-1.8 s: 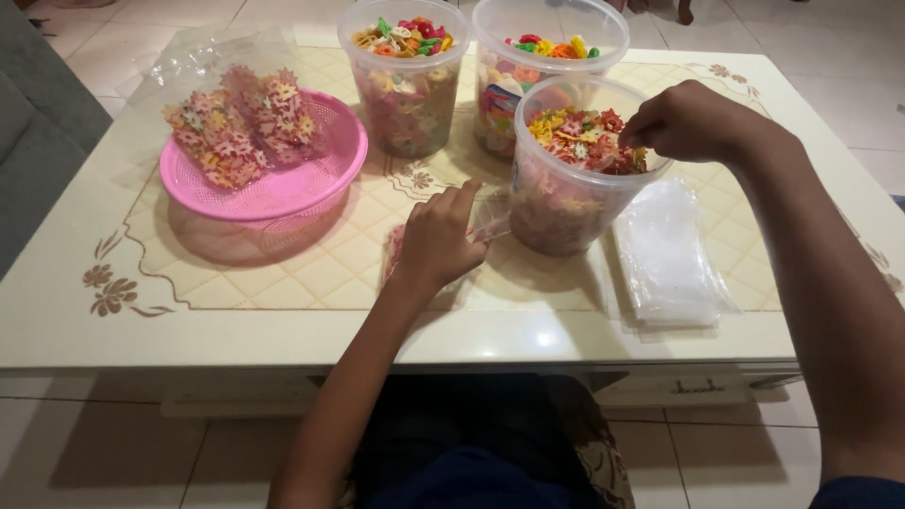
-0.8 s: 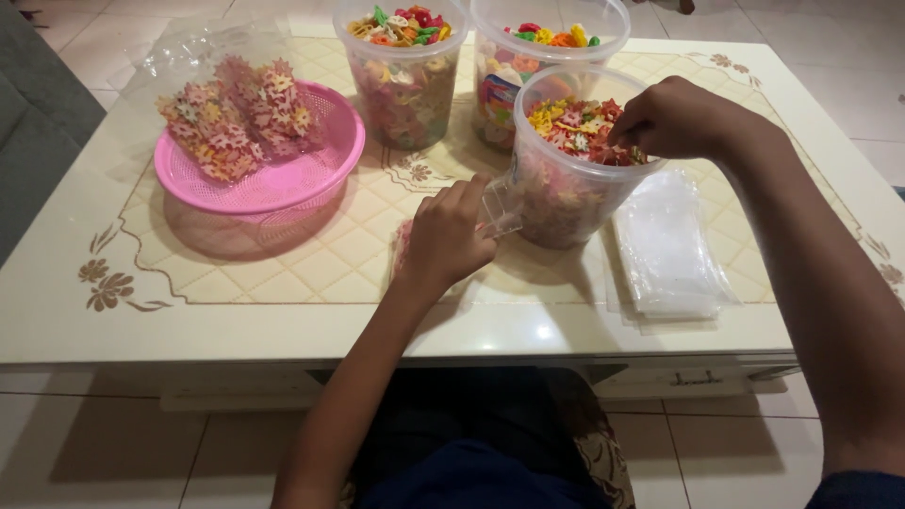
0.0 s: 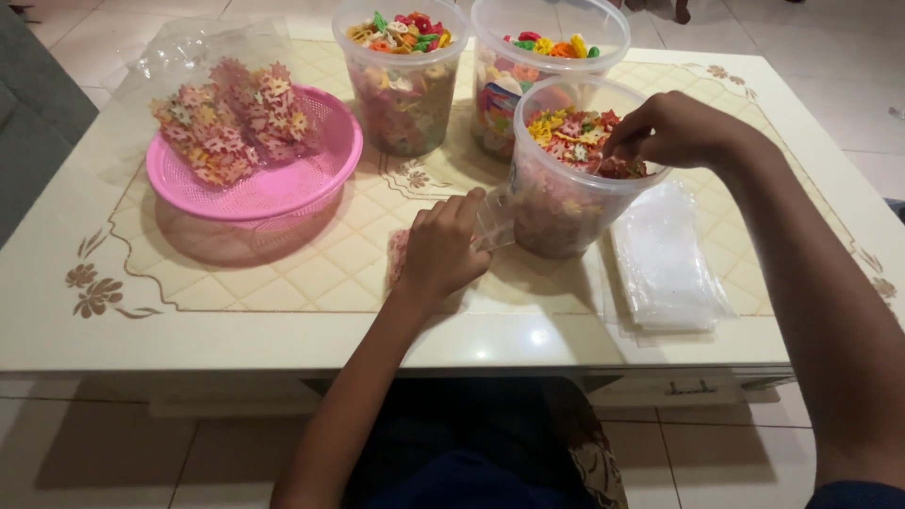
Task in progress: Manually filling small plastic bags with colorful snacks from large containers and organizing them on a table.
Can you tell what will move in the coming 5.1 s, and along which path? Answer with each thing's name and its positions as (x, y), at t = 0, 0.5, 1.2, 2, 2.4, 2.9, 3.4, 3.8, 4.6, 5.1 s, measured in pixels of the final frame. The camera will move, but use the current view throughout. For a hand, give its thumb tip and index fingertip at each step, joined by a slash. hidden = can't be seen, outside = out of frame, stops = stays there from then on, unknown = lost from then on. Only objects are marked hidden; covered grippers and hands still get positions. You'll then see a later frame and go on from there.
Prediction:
clear plastic bag filled with flower-shaped snacks: (403, 252) (417, 238) (437, 191) (446, 208) (431, 217) (432, 228) (429, 231) (434, 229) (439, 241) (437, 241)
left hand: (481, 249)/(482, 194) (496, 235)/(501, 168) (470, 175)/(465, 149) (460, 199)/(458, 187) (446, 211)/(445, 200) (450, 226)/(448, 200) (449, 227)/(445, 205) (451, 221)/(452, 211) (457, 212)/(449, 226) (427, 197)/(439, 190)
right hand: (625, 152)/(601, 151) (669, 124)/(627, 129) (679, 120)/(666, 126) (446, 258)/(456, 243) (424, 254)/(432, 244) (426, 256)/(433, 250) (429, 258)/(436, 259) (441, 247)/(449, 252) (433, 249)/(453, 250) (445, 238)/(453, 253)

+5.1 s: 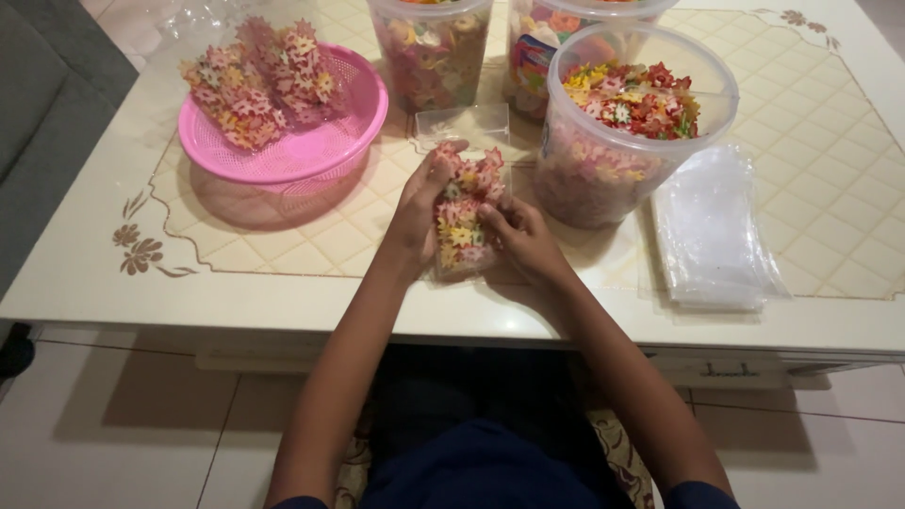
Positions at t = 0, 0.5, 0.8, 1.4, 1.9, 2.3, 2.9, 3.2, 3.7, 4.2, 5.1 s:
clear plastic bag filled with flower-shaped snacks: (465, 202) (463, 210) (458, 218) (459, 230) (463, 235) (459, 243) (458, 219) (465, 186) (472, 149) (474, 131) (499, 134)
left hand: (455, 155)/(468, 149) (444, 160)/(453, 147) (438, 143)/(454, 150) (446, 152)/(459, 155) (435, 150)/(459, 169) (468, 166)/(464, 169) (435, 153)/(442, 147) (469, 176)/(462, 181) (482, 210)/(458, 169) (473, 188)/(465, 179) (472, 197)/(474, 187)
right hand: (473, 200)/(482, 215) (459, 210)/(481, 222) (454, 217)/(482, 231) (483, 174)/(481, 174) (483, 161)/(486, 173) (469, 163)/(463, 182) (465, 216)/(470, 194) (460, 210)/(471, 188) (477, 195)/(485, 173) (482, 186)/(486, 190) (490, 184)/(497, 166)

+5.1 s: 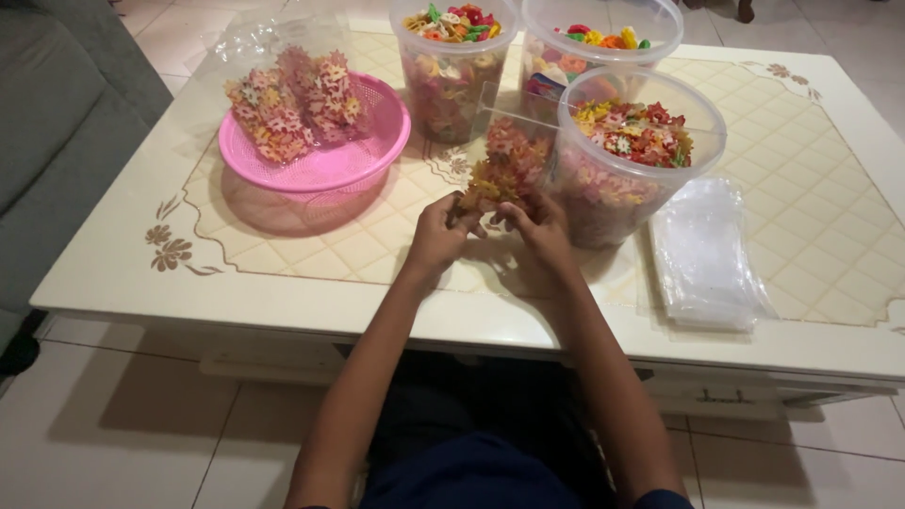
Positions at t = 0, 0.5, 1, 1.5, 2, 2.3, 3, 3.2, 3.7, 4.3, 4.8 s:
clear plastic bag filled with flower-shaped snacks: (509, 160) (487, 194) (482, 214) (477, 216) (474, 222) (470, 222) (467, 187) (459, 184) (342, 81) (296, 102) (293, 103)
left hand: (482, 216)/(485, 207) (492, 198)/(487, 190) (496, 204)/(490, 197) (490, 191)/(480, 183) (487, 185)/(477, 189) (469, 173)/(471, 171) (487, 201)/(474, 175) (471, 192)/(435, 155) (354, 97)/(318, 71) (298, 124)/(253, 102) (299, 132)/(274, 112)
right hand: (499, 205)/(506, 189) (466, 203)/(473, 207) (488, 201)/(497, 215) (483, 191)/(486, 203) (473, 203)/(484, 191) (460, 217)/(468, 198) (477, 219)/(485, 196) (469, 221)/(477, 195) (372, 113)/(383, 92) (307, 159)/(317, 120) (320, 177)/(314, 146)

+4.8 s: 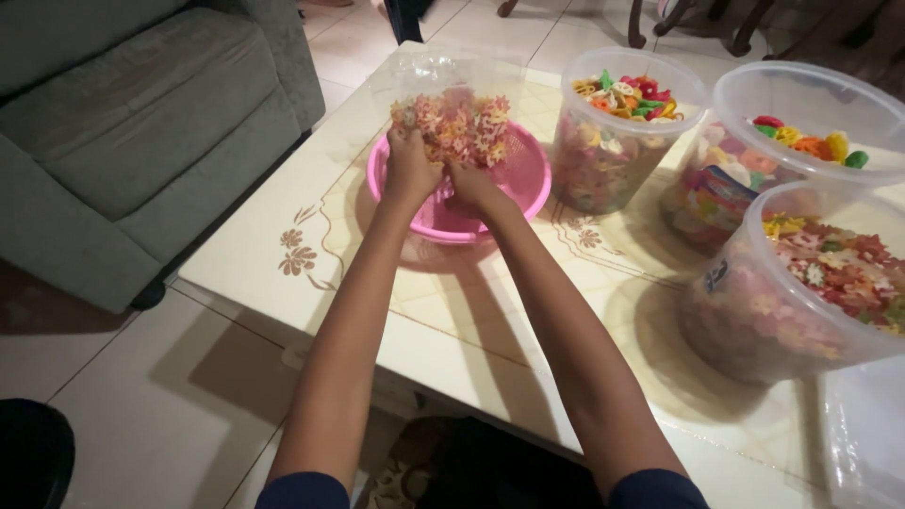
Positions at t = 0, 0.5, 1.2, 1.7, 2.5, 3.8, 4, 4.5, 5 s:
empty clear plastic bag: hidden hidden hidden outside (900, 437) (604, 327) (600, 332) (614, 331) (623, 323)
left hand: (438, 168)/(422, 145) (430, 169)/(424, 153) (568, 257)/(565, 252) (563, 296)/(560, 291) (560, 297)/(556, 294) (576, 306)/(584, 309) (586, 312)/(569, 316) (598, 358)/(587, 346) (595, 372)/(621, 340)
right hand: (442, 210)/(445, 179) (436, 216)/(447, 201) (599, 302)/(596, 282) (817, 455)/(887, 424) (871, 463)/(869, 443) (669, 340)/(668, 337) (661, 342)/(685, 334) (601, 364)/(627, 328) (607, 366)/(626, 332)

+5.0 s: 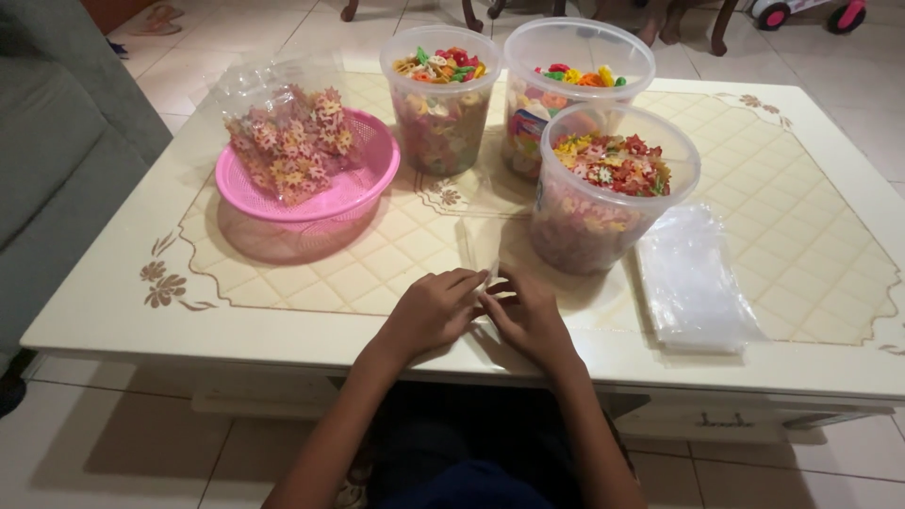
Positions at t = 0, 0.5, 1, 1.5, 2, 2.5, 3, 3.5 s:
empty clear plastic bag: (484, 259) (476, 238) (472, 235) (473, 229) (474, 228) (479, 266) (489, 250) (492, 256)
left hand: (476, 309)/(489, 275) (480, 308)/(491, 274) (476, 290)/(481, 272) (476, 284)/(475, 272) (474, 278)/(474, 266) (466, 278)/(461, 287) (482, 296)/(483, 287) (487, 304)/(470, 297)
right hand: (481, 300)/(489, 266) (482, 300)/(480, 267) (481, 287)/(473, 253) (479, 291)/(473, 254) (483, 282)/(474, 250) (493, 278)/(501, 284) (496, 272)/(506, 231) (514, 291)/(494, 236)

